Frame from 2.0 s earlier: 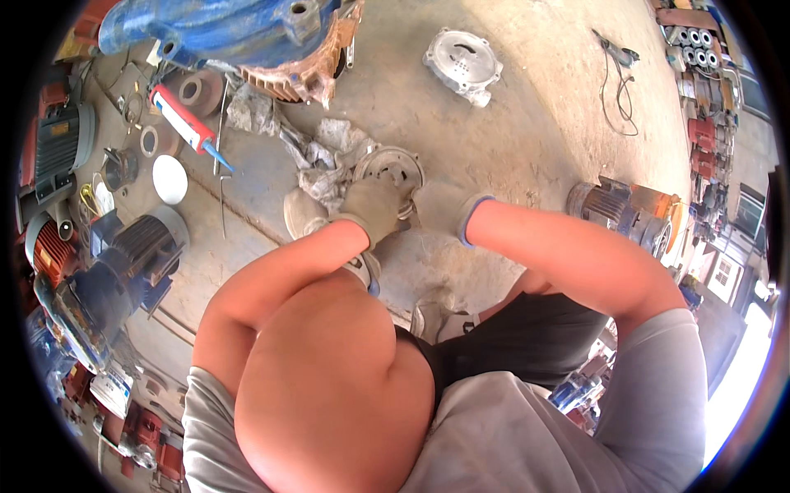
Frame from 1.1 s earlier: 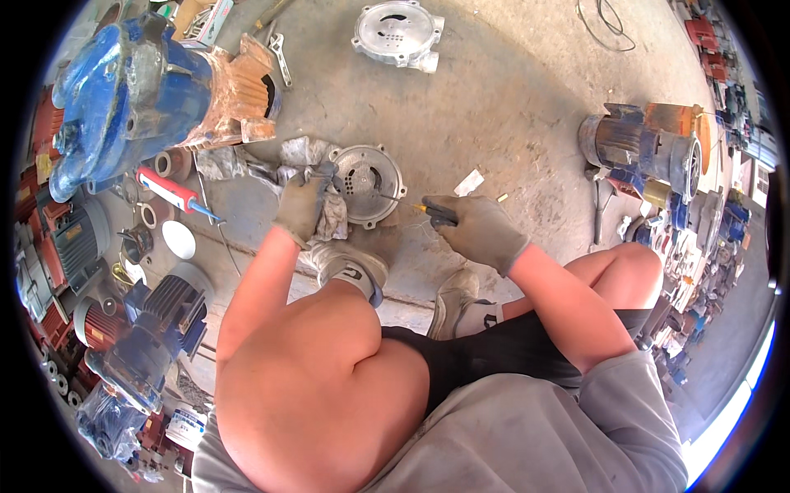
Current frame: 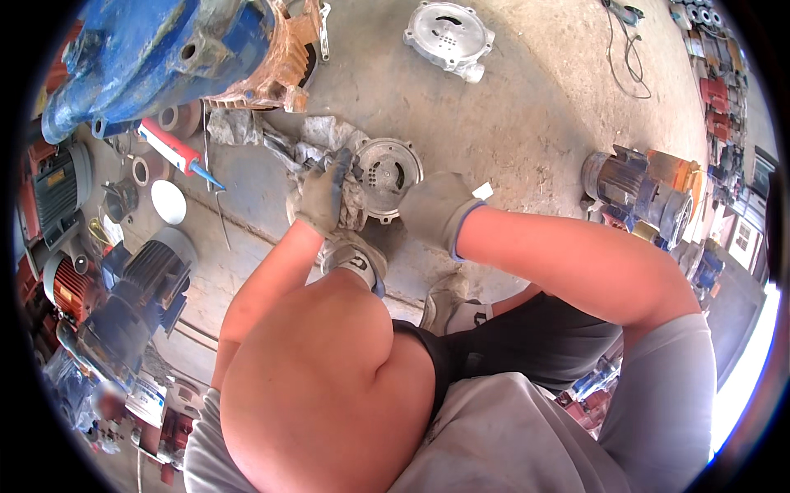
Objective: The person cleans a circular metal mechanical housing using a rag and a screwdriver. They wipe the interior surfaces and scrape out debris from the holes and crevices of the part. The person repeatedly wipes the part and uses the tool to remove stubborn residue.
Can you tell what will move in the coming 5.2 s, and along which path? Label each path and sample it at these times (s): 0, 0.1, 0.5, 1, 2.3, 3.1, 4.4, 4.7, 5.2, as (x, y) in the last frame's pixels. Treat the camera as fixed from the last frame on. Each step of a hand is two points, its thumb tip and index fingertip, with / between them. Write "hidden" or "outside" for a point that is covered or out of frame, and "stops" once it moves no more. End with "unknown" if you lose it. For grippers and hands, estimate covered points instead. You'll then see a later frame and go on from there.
dirty gray rag: (346, 191) (347, 188) (347, 185) (325, 169) (319, 164) (302, 153) stops
black and yellow screwdriver: hidden hidden (448, 189) (359, 217) (399, 189) (414, 206) (407, 216) (398, 208) (424, 172)
left hand: (343, 165)/(340, 155) (345, 159)/(341, 154) (331, 162)/(325, 157) (306, 143)/(317, 154) (307, 170)/(288, 148) (366, 216)/(359, 144) (357, 205)/(354, 151) (357, 204)/(356, 150) (363, 203)/(350, 140)
right hand: (424, 212)/(425, 213) (417, 211)/(418, 211) (462, 204)/(451, 188) (379, 238)/(367, 214) (419, 200)/(413, 199) (426, 201)/(423, 215) (413, 220)/(404, 229) (404, 244)/(400, 226) (432, 161)/(415, 151)

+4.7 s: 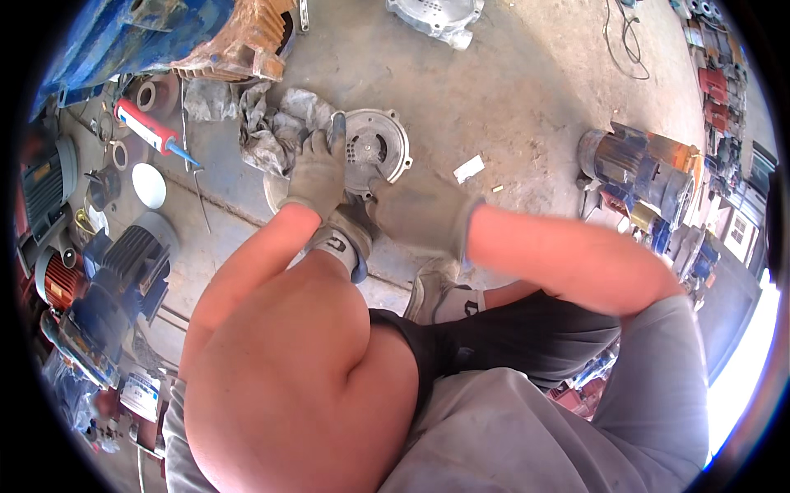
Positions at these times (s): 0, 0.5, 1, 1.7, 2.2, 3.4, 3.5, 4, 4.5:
circular metal housing: (369, 150) (367, 142) (369, 148) (368, 145) (370, 145) (390, 143) (414, 136) (481, 144) (484, 153)
black and yellow screwdriver: (377, 180) (404, 141) (406, 164) (408, 193) (510, 139) (482, 139) (542, 145) (616, 170) (612, 177)
left hand: (337, 181)/(334, 124) (343, 179)/(328, 114) (339, 183)/(338, 124) (340, 184)/(332, 112) (340, 190)/(331, 113) (349, 157)/(326, 179) (355, 161)/(332, 181) (402, 177)/(370, 200) (417, 184)/(362, 210)
right hand: (383, 219)/(379, 200) (412, 128)/(394, 120) (376, 199)/(364, 185) (419, 207)/(410, 193) (485, 145)/(467, 145) (459, 153)/(445, 151) (510, 158)/(488, 152) (585, 185)/(551, 169) (581, 192)/(548, 180)

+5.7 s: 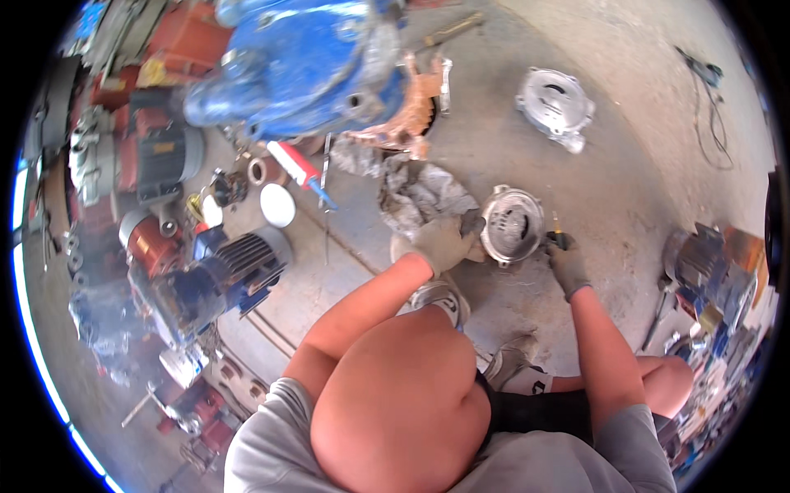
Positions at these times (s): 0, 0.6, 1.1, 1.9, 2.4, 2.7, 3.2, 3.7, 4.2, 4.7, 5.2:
black and yellow screwdriver: (557, 230) (534, 192) stops
long silver hex key: (327, 238) (320, 237) (473, 272) (519, 249) (512, 274) (514, 239) (516, 254) (517, 246) (533, 236) (532, 216) (527, 238)
left hand: (475, 225)/(456, 225) (320, 241)/(315, 242) (483, 253)/(483, 245) (491, 251)/(472, 194) (495, 246)/(475, 187) (498, 248)/(478, 187) (508, 240)/(522, 222) (506, 238)/(515, 223) (507, 230)/(514, 220) (512, 222)/(514, 194) (453, 186)/(441, 173)
right hand: (545, 241)/(548, 235) (528, 218)/(535, 202) (507, 233)/(498, 222) (518, 228)/(523, 225) (514, 225)/(517, 226) (505, 253)/(521, 227) (509, 277)/(545, 247) (507, 268)/(540, 237) (556, 244)/(557, 235) (548, 199)/(544, 204) (514, 252)/(510, 243)

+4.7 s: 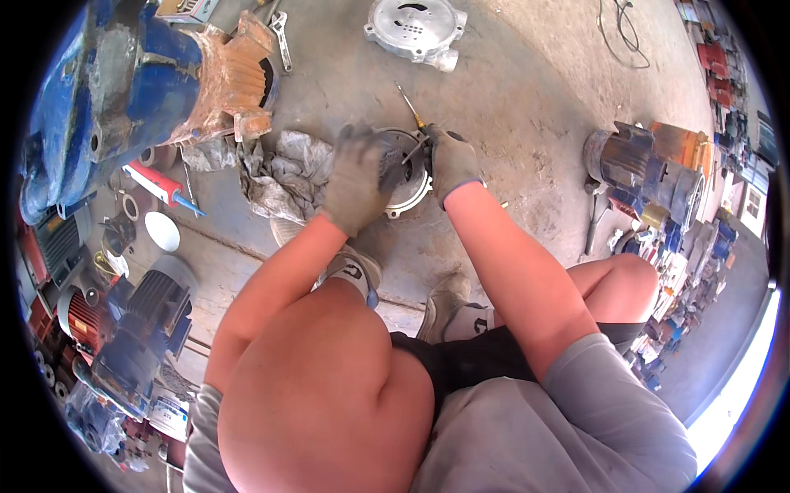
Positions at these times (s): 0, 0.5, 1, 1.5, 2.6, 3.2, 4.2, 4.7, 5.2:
circular metal housing: (395, 171) (390, 168) (387, 167) (387, 169) (390, 167) (384, 165) (385, 154) (416, 163) (405, 168)
long silver hex key: (415, 149) (410, 177) (407, 176) (406, 179) (412, 178) (408, 175) (446, 179) (495, 212) (487, 214)
left hand: (390, 164)/(383, 133) (309, 146)/(295, 135) (375, 140)/(345, 139) (376, 142)/(357, 133) (376, 146)/(358, 139) (372, 142)/(350, 137) (306, 158)/(315, 101) (305, 138)/(307, 83) (292, 133)/(283, 102)
right hand: (430, 126)/(428, 132) (403, 194)/(396, 185) (417, 167)/(420, 176) (415, 161)/(416, 176) (411, 161)/(416, 172) (408, 160)/(415, 171) (455, 150)/(475, 151) (501, 164)/(520, 145) (495, 175)/(511, 136)

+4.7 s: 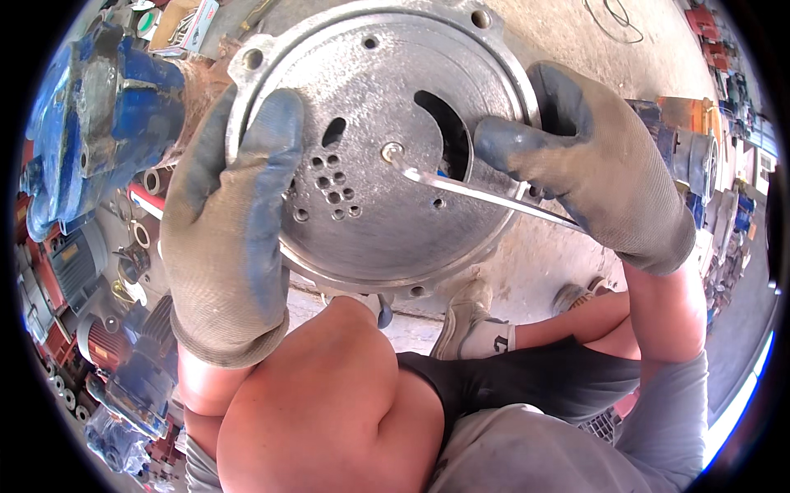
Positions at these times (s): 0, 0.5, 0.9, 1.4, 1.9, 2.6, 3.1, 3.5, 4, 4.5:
circular metal housing: (389, 150) (381, 158) (383, 156) (382, 158) (379, 161) (384, 168) stops
black and yellow screwdriver: (416, 125) (416, 125) (416, 125) (416, 125) (416, 125) (419, 125) (446, 114) (454, 188) (422, 180) (409, 175)
long silver hex key: (491, 197) (487, 201) (480, 201) (477, 191) (430, 179) (422, 167) stops
left hand: (267, 137)/(271, 86) (253, 132)/(256, 110) (279, 182)/(257, 102) (279, 134)/(270, 107) (358, 135)/(337, 131) (368, 148)/(335, 135) (367, 157)/(338, 127) (366, 154)/(340, 128) (366, 153)/(339, 129) (374, 149)/(347, 144)
right hand: (486, 139)/(510, 121) (484, 155)/(501, 114) (478, 160)/(496, 122) (469, 151)/(488, 129) (421, 154)/(435, 142) (431, 143)/(439, 136) (460, 136)/(469, 129) (490, 216)/(485, 180) (437, 182)/(420, 173) (442, 189)/(444, 182)

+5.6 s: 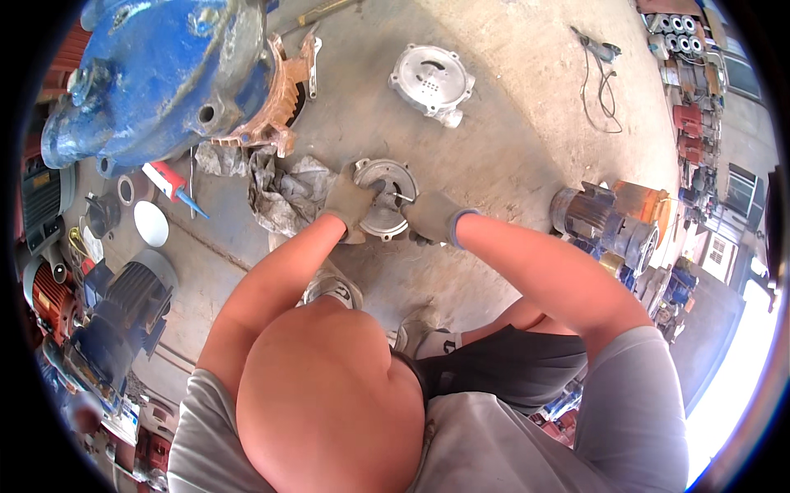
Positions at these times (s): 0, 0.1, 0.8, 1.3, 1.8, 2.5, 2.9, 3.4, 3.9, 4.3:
long silver hex key: (406, 198) (406, 198) (414, 240) (420, 223) (416, 223) (404, 162) (392, 156) (401, 159) (410, 163) (420, 171)
left hand: (383, 184)/(363, 165) (381, 183)/(360, 162) (381, 184)/(357, 162) (378, 182)/(357, 163) (378, 180)/(357, 162) (403, 182)/(404, 170) (400, 190)/(409, 179) (392, 190)/(402, 174) (399, 191)/(406, 175) (369, 196)/(341, 163)
right hand: (406, 224)/(413, 233) (404, 211)/(418, 222) (409, 217)/(408, 209) (395, 203)/(399, 187) (400, 201)/(400, 190) (421, 181)/(419, 168) (435, 165)/(419, 175) (421, 191)/(411, 176) (410, 176)/(416, 163) (420, 188)/(421, 179)

